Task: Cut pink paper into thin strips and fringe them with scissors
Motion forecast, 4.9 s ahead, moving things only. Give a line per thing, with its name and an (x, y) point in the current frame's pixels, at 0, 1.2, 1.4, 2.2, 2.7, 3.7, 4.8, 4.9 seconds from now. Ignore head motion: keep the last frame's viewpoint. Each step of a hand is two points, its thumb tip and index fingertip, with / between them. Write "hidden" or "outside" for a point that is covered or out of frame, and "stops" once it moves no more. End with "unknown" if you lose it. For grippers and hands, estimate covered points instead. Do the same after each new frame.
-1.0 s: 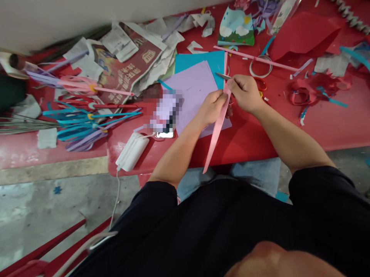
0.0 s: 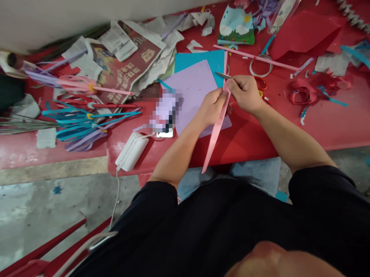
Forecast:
folded pink paper strip: (218, 124) (222, 116) (222, 113) (226, 99) (229, 90) (242, 63) (247, 52) (245, 47)
left hand: (228, 89)/(227, 103) (225, 88)/(220, 102) (223, 86)/(218, 100) (225, 91)/(220, 102) (225, 92)/(221, 103) (229, 93)/(224, 105) stops
right hand: (222, 76)/(237, 91) (223, 76)/(235, 93) (221, 80)/(233, 95) (231, 74)/(236, 92) (233, 73)/(236, 91) (244, 62)/(243, 87) (241, 67)/(241, 89) (240, 70)/(238, 91)

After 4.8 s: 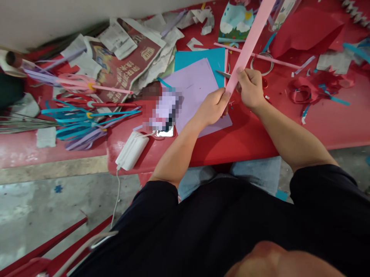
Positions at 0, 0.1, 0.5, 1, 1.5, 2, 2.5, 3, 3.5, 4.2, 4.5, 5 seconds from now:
folded pink paper strip: (247, 49) (246, 45) (251, 46) (252, 45) (253, 42) (232, 42) (218, 43) (182, 48) (185, 44) (188, 77) (188, 82) (191, 86)
left hand: (229, 90)/(226, 103) (228, 90)/(225, 102) (229, 90)/(225, 102) (228, 87)/(225, 103) (229, 86)/(223, 103) (222, 77)/(221, 95) (216, 78)/(220, 85) (207, 73)/(211, 77) (220, 81)/(218, 81) (189, 67)/(195, 74) (154, 67)/(168, 65) (147, 71)/(157, 54)
right hand: (242, 65)/(241, 88) (241, 68)/(239, 90) (242, 65)/(241, 88) (239, 66)/(240, 89) (237, 67)/(239, 89) (222, 83)/(232, 98) (207, 107)/(217, 113) (209, 101)/(223, 111) (213, 95)/(228, 105) (212, 99)/(226, 107) (218, 93)/(239, 98) (225, 101)/(230, 107)

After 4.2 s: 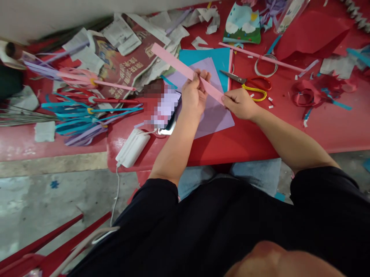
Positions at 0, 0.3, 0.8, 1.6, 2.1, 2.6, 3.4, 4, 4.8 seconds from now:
folded pink paper strip: (193, 76) (192, 81) (195, 85) (229, 109) (233, 107) stops
left hand: (194, 66)/(199, 73) (159, 65)/(173, 63) (151, 68)/(162, 52) (214, 82)/(213, 70) (213, 71)/(221, 67) (216, 72)/(217, 70) (216, 74)/(220, 73) (218, 74)/(220, 79) (219, 70)/(216, 87)
right hand: (216, 99)/(229, 108) (223, 93)/(243, 99) (229, 101)/(233, 107) (213, 95)/(220, 106) (218, 82)/(224, 99) (214, 83)/(222, 100) (214, 88)/(222, 103) (213, 87)/(223, 102) (213, 87)/(221, 107)

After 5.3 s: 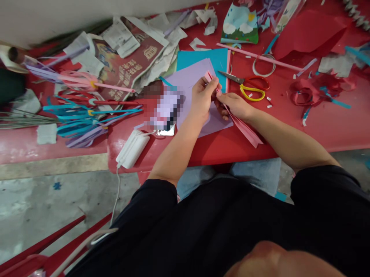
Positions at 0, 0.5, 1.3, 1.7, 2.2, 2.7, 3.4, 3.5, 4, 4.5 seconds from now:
folded pink paper strip: (231, 110) (231, 110) (231, 110) (231, 110) (228, 109) (210, 99) (207, 93) (206, 94) (207, 102) (216, 111)
left hand: (217, 69)/(215, 84) (216, 75)/(215, 82) (217, 73)/(216, 78) (215, 77)/(220, 73) (209, 76)/(216, 73) (180, 67)/(186, 61) (190, 68)/(195, 71) (187, 70)/(191, 70) (164, 67)/(171, 67) (178, 74)/(194, 77)
right hand: (211, 89)/(219, 105) (211, 86)/(217, 103) (211, 87)/(220, 103) (210, 91)/(221, 102) (208, 96)/(218, 104) (209, 110)/(211, 110) (210, 105)/(213, 111) (211, 107)/(212, 112) (210, 112)/(211, 117) (209, 105)/(211, 113)

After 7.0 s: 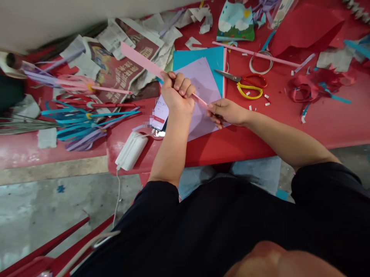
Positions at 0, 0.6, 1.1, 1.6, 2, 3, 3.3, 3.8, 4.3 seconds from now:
folded pink paper strip: (171, 80) (169, 74) (170, 79) (170, 79) (174, 54) (184, 43) (187, 43) (235, 40) (246, 44)
left hand: (150, 80)/(170, 77) (153, 74)/(175, 78) (152, 74)/(176, 84) (148, 76)/(176, 83) (190, 59)/(198, 75) (219, 81)/(216, 90) (219, 82)/(218, 90) (221, 86)/(220, 97) (224, 92)/(221, 99)
right hand: (202, 104)/(210, 116) (210, 107)/(206, 112) (209, 112)/(204, 115) (201, 113)/(204, 116) (207, 100)/(209, 106) (207, 89)/(215, 101) (207, 87)/(219, 100) (213, 80)/(224, 82) (214, 80)/(225, 89)

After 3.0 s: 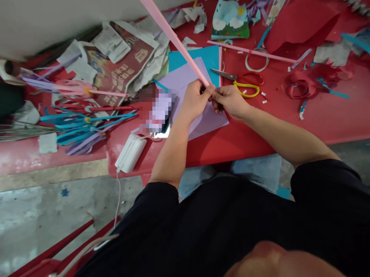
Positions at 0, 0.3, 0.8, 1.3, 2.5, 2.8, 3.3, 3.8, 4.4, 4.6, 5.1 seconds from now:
folded pink paper strip: (177, 43) (180, 43) (228, 38) (240, 41) (255, 47) (253, 46) (256, 44) (242, 60) (224, 79) (217, 85) (206, 96)
left hand: (215, 80)/(212, 90) (215, 81)/(214, 89) (217, 85)/(216, 96) (220, 91)/(217, 98) (214, 89)/(219, 95) (213, 88)/(219, 96) (213, 88)/(218, 95) (212, 88)/(218, 95) (212, 88)/(218, 91) stops
right hand: (203, 89)/(211, 100) (203, 87)/(216, 99) (208, 79)/(219, 81) (210, 79)/(221, 88) (220, 67)/(224, 83) (210, 76)/(223, 86) (216, 72)/(224, 85) (222, 62)/(228, 79) (227, 60)/(231, 80) (222, 65)/(227, 84) (225, 63)/(225, 82)

